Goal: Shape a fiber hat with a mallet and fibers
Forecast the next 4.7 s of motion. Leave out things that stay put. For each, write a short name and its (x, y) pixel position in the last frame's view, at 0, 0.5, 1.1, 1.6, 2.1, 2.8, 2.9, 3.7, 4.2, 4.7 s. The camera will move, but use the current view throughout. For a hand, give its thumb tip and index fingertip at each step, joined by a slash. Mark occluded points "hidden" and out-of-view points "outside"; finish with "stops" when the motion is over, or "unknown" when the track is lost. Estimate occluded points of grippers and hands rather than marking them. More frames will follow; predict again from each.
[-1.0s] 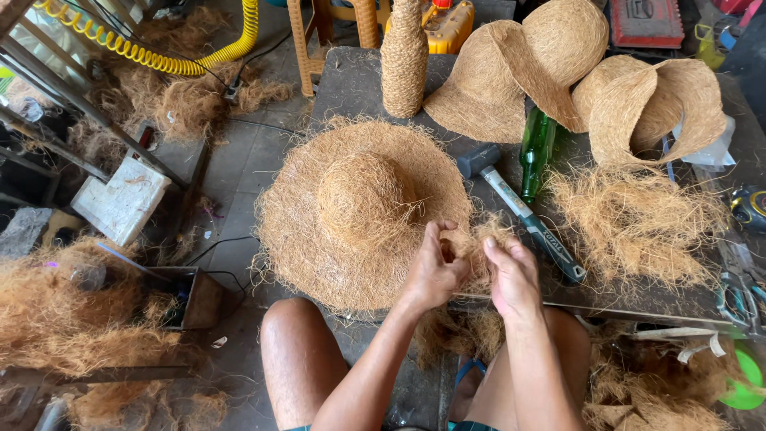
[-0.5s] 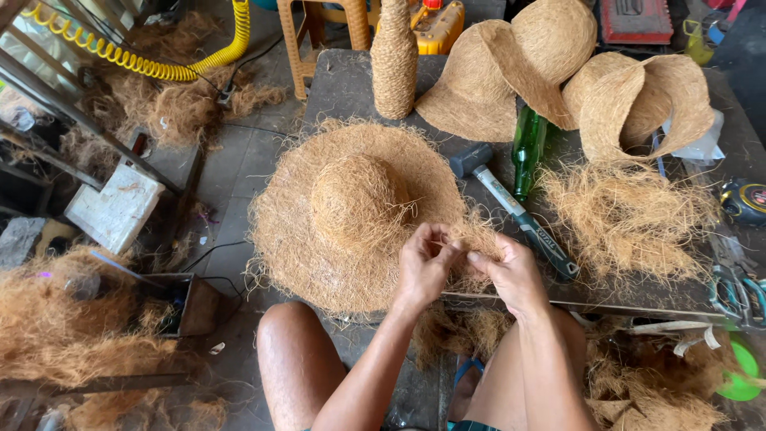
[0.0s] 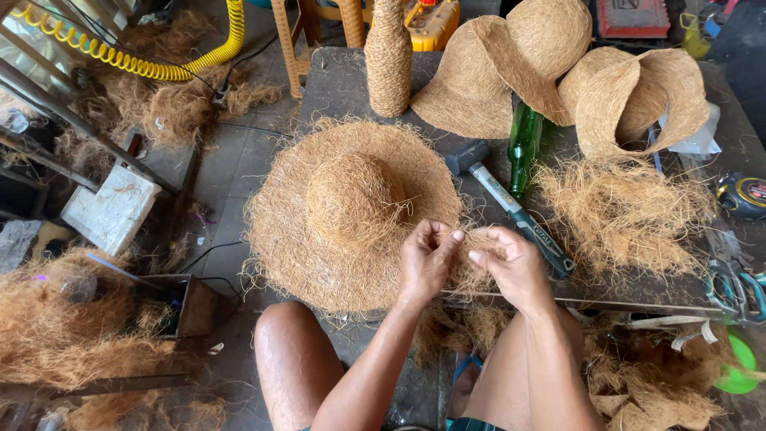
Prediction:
small tuft of brown coconut fibers: (468, 255) (478, 252) (498, 233) (472, 242) (526, 225) (582, 222) (583, 222) (500, 220) (381, 247) (363, 237)
left hand: (462, 233)/(454, 237) (452, 222)/(453, 230) (477, 231)/(469, 218) (469, 234)/(463, 241) (445, 196)/(447, 211) (571, 227)/(559, 210) (535, 220)/(537, 225) (489, 265)/(480, 220) (393, 252)/(382, 237) (357, 246)/(345, 230)
right hand: (473, 260)/(480, 233) (491, 246)/(492, 231) (511, 232)/(517, 212) (487, 234)/(491, 225) (592, 221)/(610, 217) (606, 200)/(626, 198) (613, 201)/(634, 199) (528, 222)/(529, 208) (404, 247)/(399, 224) (382, 240)/(376, 241)

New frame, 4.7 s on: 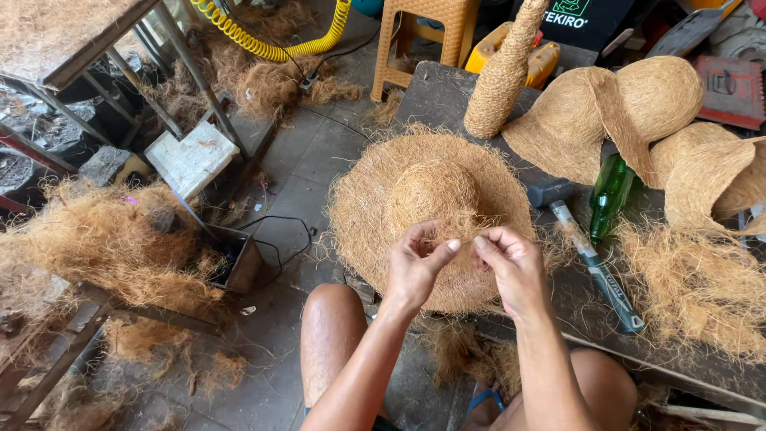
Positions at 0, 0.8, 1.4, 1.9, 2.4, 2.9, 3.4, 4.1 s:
small tuft of brown coconut fibers: (461, 235) (462, 234) (466, 243) (470, 252) (472, 264) (489, 285) (486, 312) (489, 294)
left hand: (457, 240)/(444, 224) (460, 235)/(459, 230) (460, 236)/(463, 236) (472, 249)/(470, 248) (474, 256)/(473, 254) (505, 269)/(503, 267) (509, 297)/(507, 293) (503, 280)/(502, 281)
right hand: (476, 242)/(471, 241) (475, 232)/(469, 231) (479, 243)/(477, 243) (501, 236)/(494, 238) (585, 224)/(582, 218) (521, 248)/(520, 252) (570, 239)/(567, 238) (518, 274)/(514, 274)

